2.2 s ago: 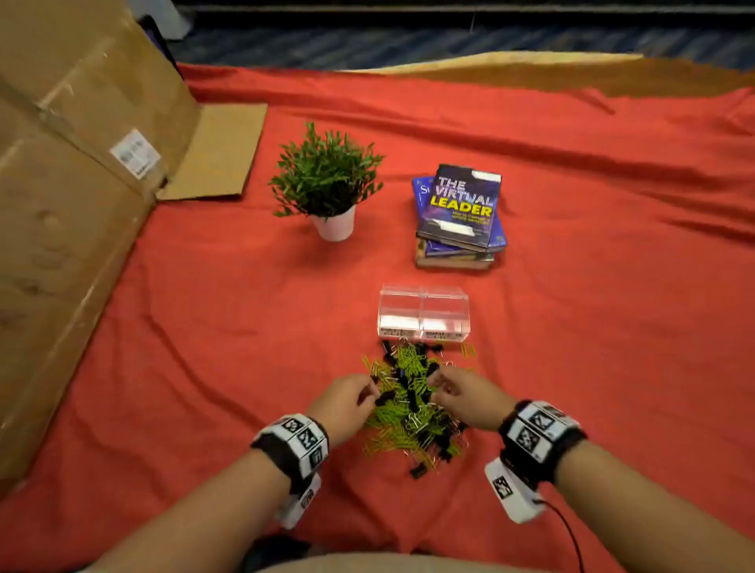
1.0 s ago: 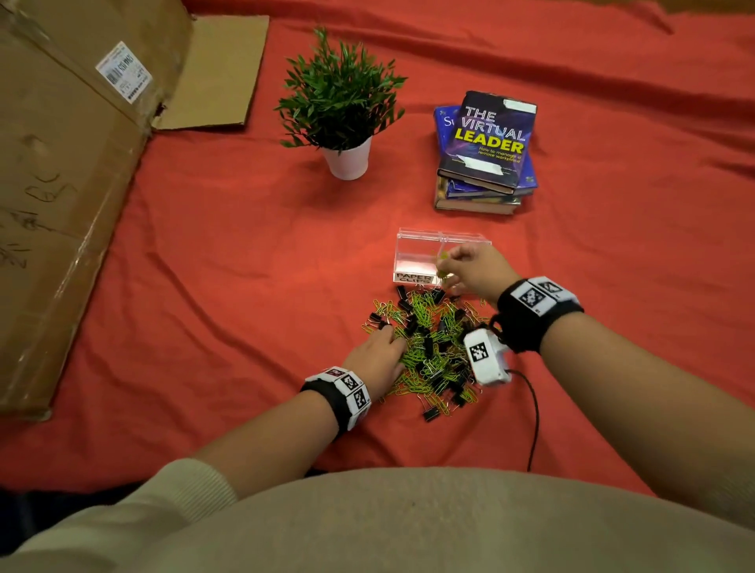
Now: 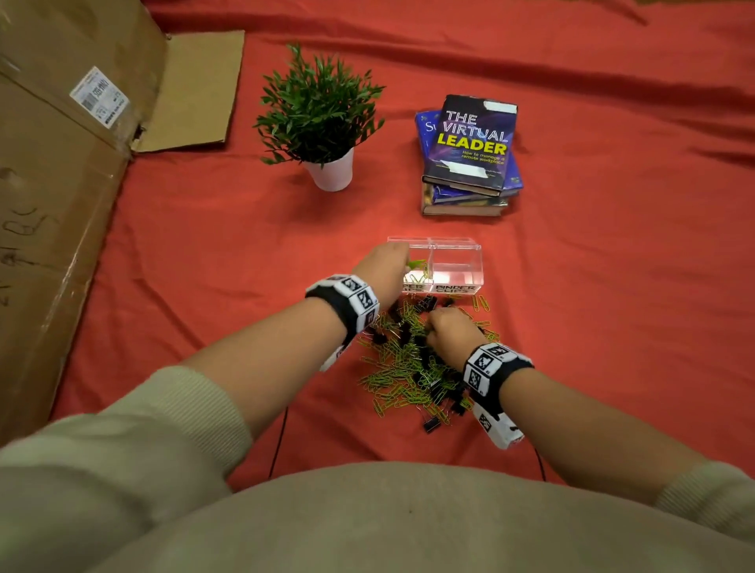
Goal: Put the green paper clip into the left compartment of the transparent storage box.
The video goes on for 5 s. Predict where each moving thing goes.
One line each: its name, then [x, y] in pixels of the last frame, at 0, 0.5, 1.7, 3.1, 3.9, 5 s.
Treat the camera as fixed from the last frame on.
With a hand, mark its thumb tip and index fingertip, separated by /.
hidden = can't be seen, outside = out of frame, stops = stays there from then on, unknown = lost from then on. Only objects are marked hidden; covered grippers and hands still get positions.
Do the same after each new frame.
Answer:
left hand: [406, 266]/[406, 265] [394, 319]/[400, 317] [383, 362]/[393, 342] [382, 373]/[382, 363] [410, 256]/[406, 255] [378, 320]/[378, 314]
right hand: [435, 329]/[431, 326] [424, 329]/[423, 316] [410, 309]/[402, 301] [410, 322]/[413, 326] [421, 335]/[419, 321] [417, 278]/[425, 286]

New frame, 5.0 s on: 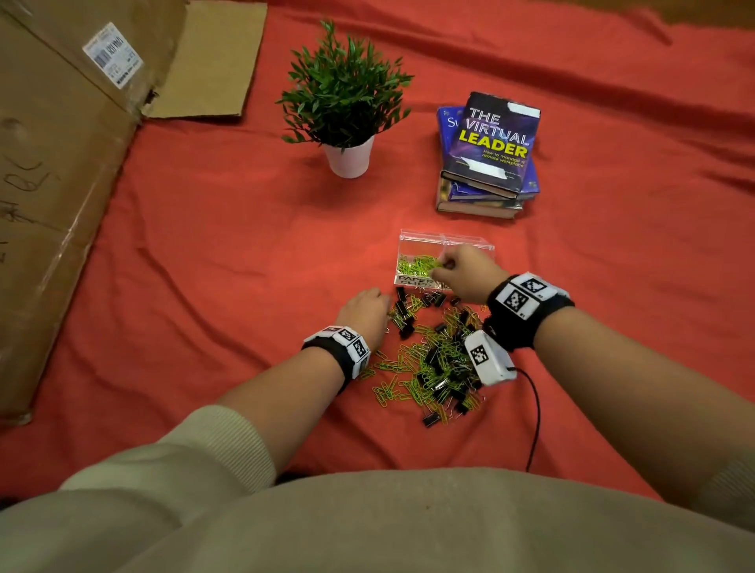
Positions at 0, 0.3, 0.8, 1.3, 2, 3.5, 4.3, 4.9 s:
bunch of green paper clips: [439, 265] [423, 247] hidden hidden hidden hidden hidden hidden
left hand: [386, 311]/[385, 305] [385, 312]/[384, 313] [356, 310]/[370, 304] [375, 341]/[375, 327] [357, 328]/[362, 323] [357, 328]/[364, 325] [346, 316]/[357, 313] [342, 324]/[362, 326]
right hand: [432, 271]/[438, 281] [426, 251]/[432, 256] [403, 320]/[400, 306] [408, 335]/[408, 323] [408, 324]/[408, 303] [422, 259]/[424, 260] [377, 345]/[375, 327] [394, 346]/[384, 344]

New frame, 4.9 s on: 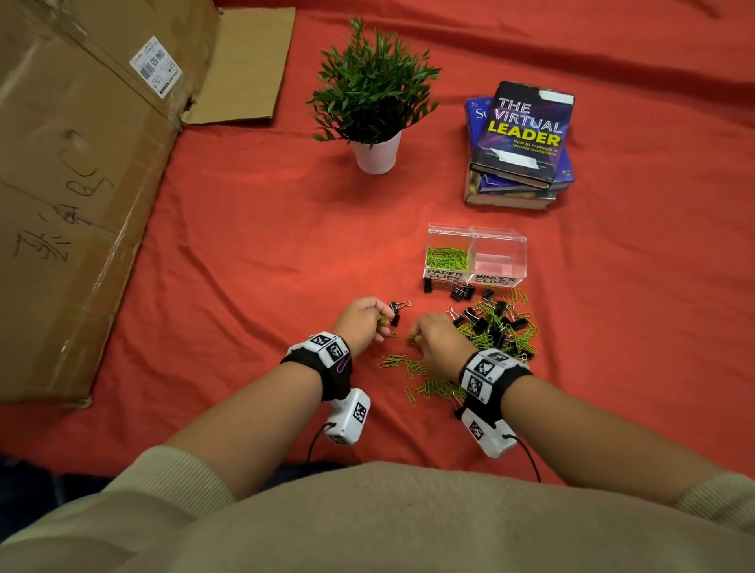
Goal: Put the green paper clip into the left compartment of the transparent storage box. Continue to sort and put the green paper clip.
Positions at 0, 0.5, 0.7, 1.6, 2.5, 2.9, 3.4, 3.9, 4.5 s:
left hand: [372, 317]/[392, 319] [403, 355]/[391, 331] [400, 363]/[391, 339] [393, 367]/[390, 357] [460, 256]/[458, 250] [414, 321]/[417, 319] [406, 330]/[406, 323] [386, 359]/[390, 352] [398, 343]/[408, 342]
right hand: [424, 339]/[413, 337] [437, 333]/[419, 330] [409, 361]/[414, 344] [444, 269]/[448, 272] [471, 328]/[469, 324] [445, 298]/[445, 289] [449, 308]/[444, 299] [449, 336]/[449, 340] [469, 351]/[462, 342]

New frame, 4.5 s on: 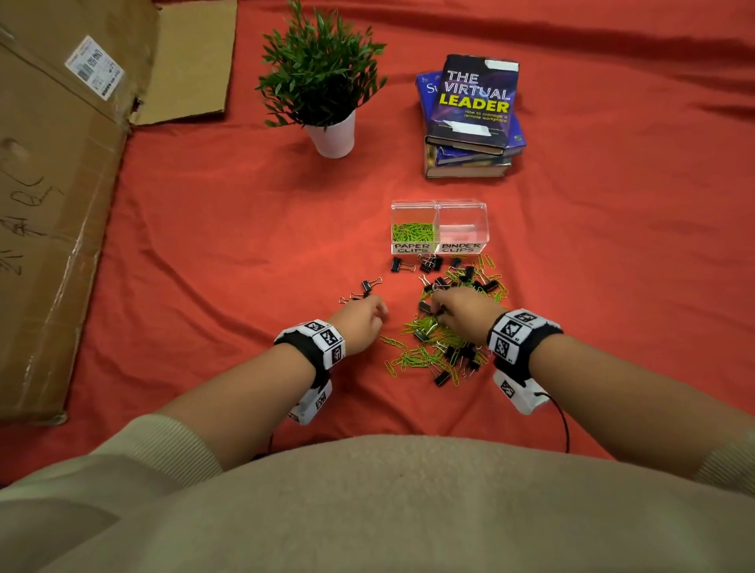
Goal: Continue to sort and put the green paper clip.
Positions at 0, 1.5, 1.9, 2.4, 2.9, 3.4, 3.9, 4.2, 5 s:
black binder clip: [421, 336] [421, 336] [421, 336] [421, 336] [421, 336] [421, 336] [421, 336] [417, 328] [389, 298]
left hand: [373, 319]/[383, 317] [393, 300]/[410, 314] [405, 328]/[401, 317] [400, 324]/[396, 318] [393, 313]/[396, 312] [395, 236]/[402, 240] [427, 275]/[426, 272] [422, 337]/[415, 318] [386, 302]/[393, 295]
right hand: [442, 318]/[435, 311] [458, 323]/[449, 330] [438, 343]/[440, 314] [448, 328]/[441, 319] [434, 227]/[431, 225] [434, 222]/[420, 219] [449, 302]/[439, 295] [446, 309]/[437, 306] [446, 319]/[421, 305]

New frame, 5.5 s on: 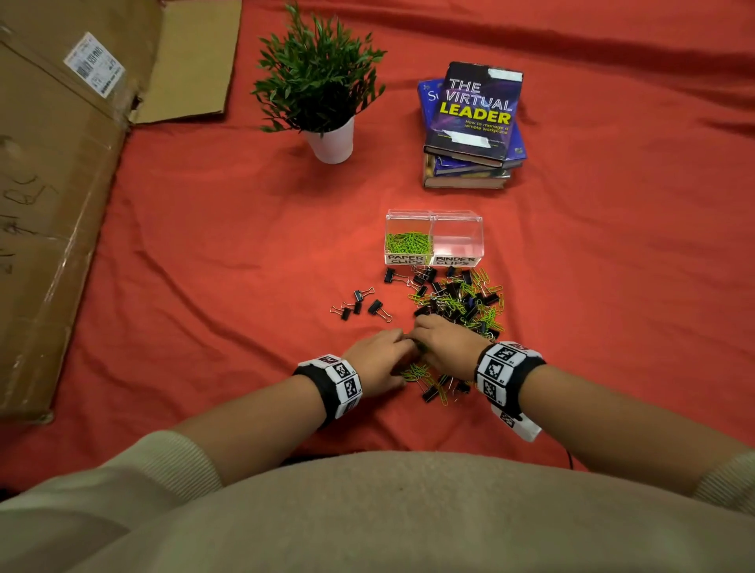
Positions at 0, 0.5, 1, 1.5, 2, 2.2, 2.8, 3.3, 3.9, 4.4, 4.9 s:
bunch of green paper clips: hidden [427, 342] [421, 232] hidden hidden hidden hidden hidden hidden hidden hidden
bunch of green paper clips: hidden hidden hidden [401, 335] [417, 236] hidden hidden hidden hidden hidden hidden
bunch of green paper clips: hidden hidden hidden hidden hidden hidden [415, 362] [419, 359] [424, 230] hidden hidden
bunch of green paper clips: hidden hidden hidden hidden hidden hidden hidden hidden [392, 358] [408, 240] hidden
left hand: [406, 381]/[411, 348] [408, 377]/[412, 350] [403, 358]/[406, 355] [396, 337]/[397, 331] [413, 239]/[414, 231] [416, 268]/[420, 254] [389, 383]/[395, 349] [392, 363]/[390, 357] [390, 360]/[391, 354] [408, 240]/[408, 240] [435, 361]/[433, 349]
right hand: [426, 355]/[415, 342] [429, 345]/[427, 346] [420, 237]/[424, 241] [423, 279]/[417, 284] [434, 330]/[424, 318] [433, 333]/[428, 324] [410, 371]/[417, 349] [419, 368]/[422, 366] [418, 220]/[420, 226] [446, 254]/[438, 253] [458, 360]/[450, 347]

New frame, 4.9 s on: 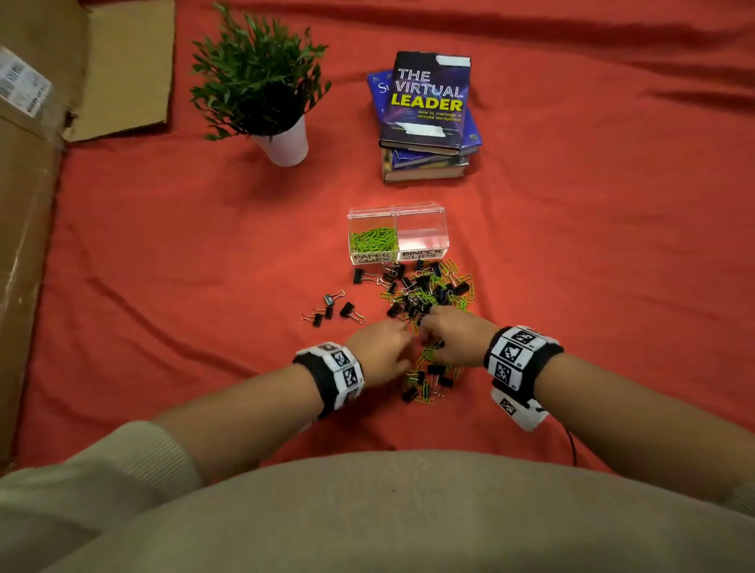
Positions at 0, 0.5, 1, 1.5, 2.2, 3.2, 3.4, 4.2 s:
black binder clip: hidden hidden [424, 375] [398, 341] [388, 332] stops
bunch of green paper clips: hidden hidden hidden [432, 344] [447, 344] [432, 343] [448, 344] hidden
left hand: [410, 358]/[408, 346] [403, 361]/[398, 355] [443, 388]/[423, 356] [391, 343]/[388, 341] [390, 371]/[400, 360] [388, 362]/[393, 353] [386, 362]/[391, 354] [372, 336]/[379, 348]
right hand: [433, 354]/[425, 341] [440, 350]/[437, 351] [436, 359]/[429, 338] [433, 349]/[427, 345] [431, 335]/[429, 341] [425, 344]/[421, 348] [432, 334]/[423, 341] [411, 375]/[411, 364]

